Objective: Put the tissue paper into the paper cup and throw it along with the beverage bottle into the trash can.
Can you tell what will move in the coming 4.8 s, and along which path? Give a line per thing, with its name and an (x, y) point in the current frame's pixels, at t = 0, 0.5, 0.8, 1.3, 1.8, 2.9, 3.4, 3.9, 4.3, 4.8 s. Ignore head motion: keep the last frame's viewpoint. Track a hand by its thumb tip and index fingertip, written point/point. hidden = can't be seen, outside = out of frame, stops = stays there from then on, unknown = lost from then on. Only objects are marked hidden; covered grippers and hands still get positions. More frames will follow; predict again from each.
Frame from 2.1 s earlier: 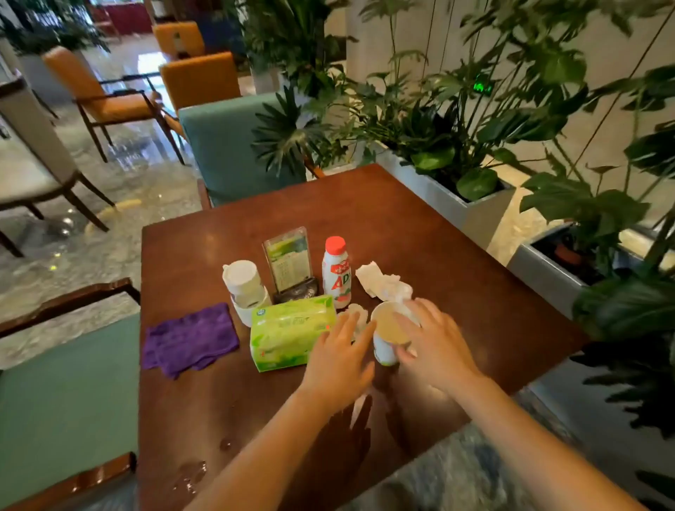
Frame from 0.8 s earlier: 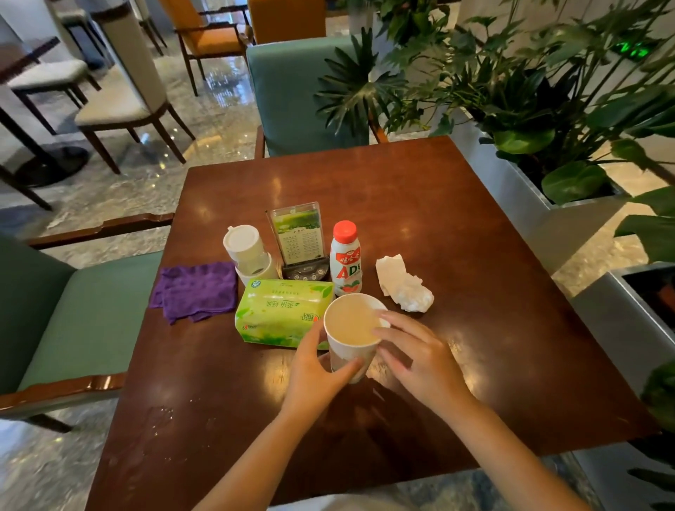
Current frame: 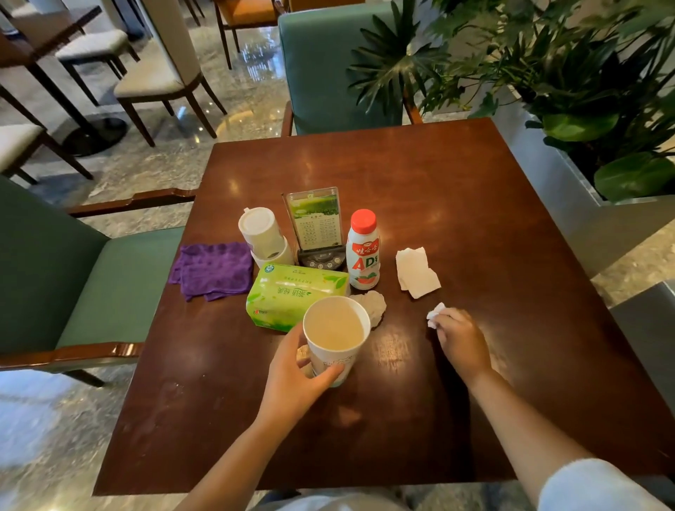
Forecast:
white paper cup: (336, 336) (321, 334) (320, 335) (301, 343) (304, 338) (304, 336) (304, 344) (305, 350) (313, 345) (308, 342)
crumpled white tissue: (436, 314) (328, 321) (315, 341) (292, 351) (300, 343) hidden hidden hidden hidden hidden
crumpled off-white tissue: (371, 307) (371, 307) (367, 310) (360, 316) (326, 311) (307, 335) (307, 343) (308, 349) (315, 345) hidden
flat folded white tissue: (417, 272) (417, 272) (417, 272) (417, 272) (417, 272) (406, 266) (415, 289) (415, 297) (365, 318) (309, 342)
left hand: (341, 367)/(316, 318) (340, 360)/(316, 316) (330, 364)/(300, 319) (312, 374)/(279, 328) (321, 362)/(290, 317) (315, 365)/(284, 318) (316, 375)/(285, 328) (317, 381)/(285, 333) (324, 375)/(291, 328) (328, 371)/(295, 323)
right hand: (439, 323)/(431, 318) (335, 339)/(332, 320) (355, 326)/(347, 311) (364, 326)/(358, 310) (328, 330)/(334, 312) (414, 284)/(402, 255) (421, 306)/(410, 287) (424, 314)/(420, 314) (366, 315)/(368, 310) (315, 342)/(317, 336)

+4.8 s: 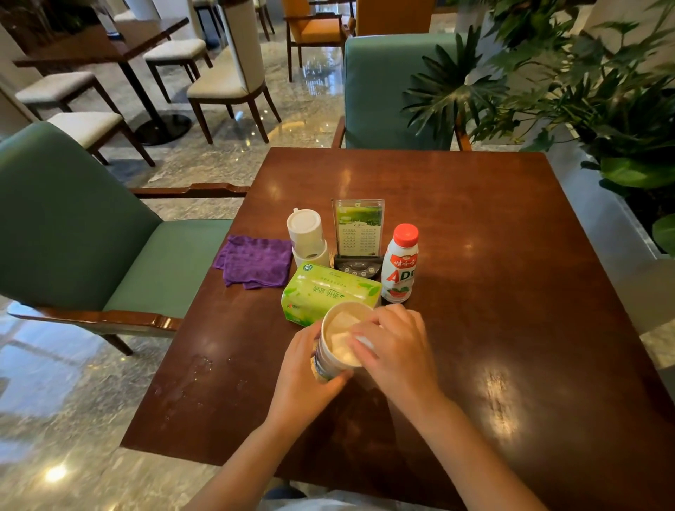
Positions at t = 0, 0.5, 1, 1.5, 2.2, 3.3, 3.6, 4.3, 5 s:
white paper cup: (340, 339) (343, 338) (336, 332) (313, 340) (226, 323) (62, 397) (122, 391) (211, 407) (208, 422)
flat folded white tissue: (344, 337) (341, 336) (344, 334) (321, 341) (188, 334) outside (68, 379) (184, 395) hidden
red-capped beverage bottle: (400, 264) (400, 264) (400, 264) (394, 269) (301, 263) (46, 390) (115, 401) (221, 414) (216, 420)
left hand: (355, 370)/(331, 319) (353, 369)/(332, 320) (344, 363)/(315, 315) (323, 371)/(291, 327) (213, 363)/(177, 320) (20, 423)/(2, 391) (86, 408)/(85, 384) (199, 409)/(194, 396) (109, 396)/(118, 393)
right hand: (349, 338)/(351, 334) (336, 373)/(330, 352) (401, 261)/(397, 222) (398, 264)/(390, 245) (294, 250)/(274, 227) (40, 386)/(31, 373) (110, 399)/(110, 383) (213, 414)/(216, 404) (123, 402)/(136, 388)

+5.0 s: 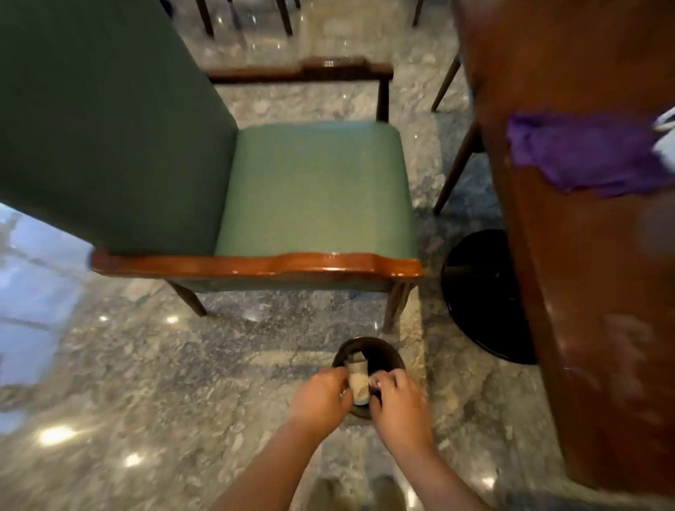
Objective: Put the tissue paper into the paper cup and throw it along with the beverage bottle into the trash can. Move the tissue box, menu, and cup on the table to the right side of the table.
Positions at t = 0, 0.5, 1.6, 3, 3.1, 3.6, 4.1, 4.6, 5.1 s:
left hand: (350, 386)/(348, 378) (517, 371)/(481, 339) outside outside outside outside outside outside outside
right hand: (373, 391)/(374, 368) (605, 412)/(616, 370) outside outside outside outside outside outside outside

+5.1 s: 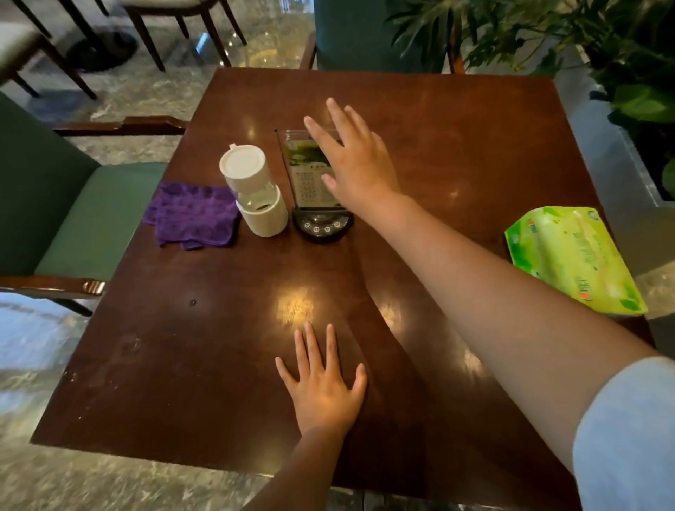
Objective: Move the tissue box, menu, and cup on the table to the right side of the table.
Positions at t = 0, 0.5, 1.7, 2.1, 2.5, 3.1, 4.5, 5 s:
acrylic menu stand: (313, 184) (331, 188) (508, 228) stops
white lidded tumbler: (253, 191) (253, 191) (253, 191) (253, 191) (253, 191) (251, 191) (528, 307) (523, 309)
right hand: (330, 175)/(314, 119) (348, 152)/(339, 139) (560, 210)/(572, 174) (482, 238)/(499, 193) (305, 245)/(296, 207) (236, 185)/(217, 158) (534, 316)/(547, 276) (521, 325)/(551, 278)

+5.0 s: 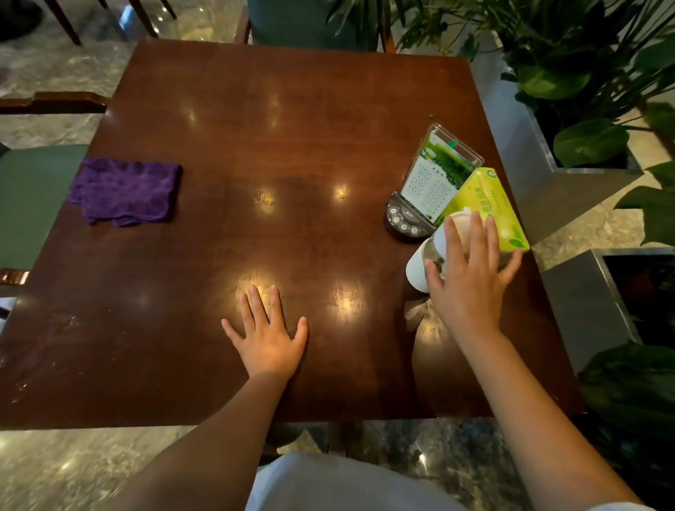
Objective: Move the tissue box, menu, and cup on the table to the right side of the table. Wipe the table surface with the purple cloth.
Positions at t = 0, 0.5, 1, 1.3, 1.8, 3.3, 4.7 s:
purple cloth: (127, 191) (127, 191) (127, 191) (121, 187) (150, 201) (247, 293) (206, 323)
left hand: (300, 315)/(269, 285) (277, 312)/(263, 304) (146, 265)/(149, 263) (105, 215)/(108, 197) (128, 199)/(132, 176) (220, 287)/(242, 268) (105, 242)/(121, 216)
right hand: (431, 264)/(450, 221) (314, 318)/(312, 303) (201, 250)/(202, 241) (137, 200)/(138, 178) (144, 199)/(143, 179) (248, 285)/(258, 258) (167, 317)/(188, 290)

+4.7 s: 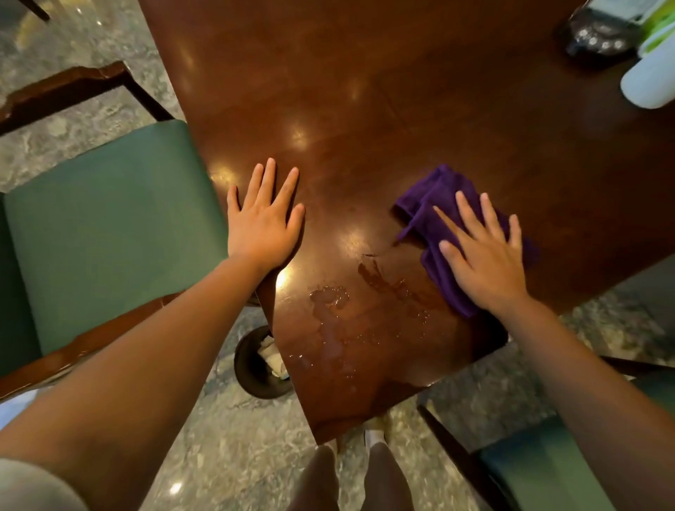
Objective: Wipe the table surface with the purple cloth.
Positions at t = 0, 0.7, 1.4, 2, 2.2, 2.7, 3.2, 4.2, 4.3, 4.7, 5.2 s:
purple cloth: (460, 237) (319, 386) (438, 371) (293, 312) (288, 318) (293, 322) (296, 357) (291, 40) (268, 22) (236, 42) (226, 63)
left hand: (301, 201)/(292, 167) (300, 204)/(291, 169) (301, 203)/(292, 168) (295, 195)/(286, 164) (276, 220)/(253, 178) (313, 333)/(292, 293) (296, 333)/(299, 308) (250, 78)/(248, 51) (231, 63)/(229, 40) (211, 72)/(212, 57) (243, 112)/(219, 84)
right hand: (438, 242)/(434, 207) (302, 404)/(283, 365) (465, 333)/(436, 323) (274, 334)/(276, 289) (295, 321)/(281, 278) (332, 329)/(312, 298) (327, 325)/(320, 312) (301, 32)/(276, 38) (281, 16)/(257, 25) (251, 40)/(239, 49) (254, 95)/(231, 65)

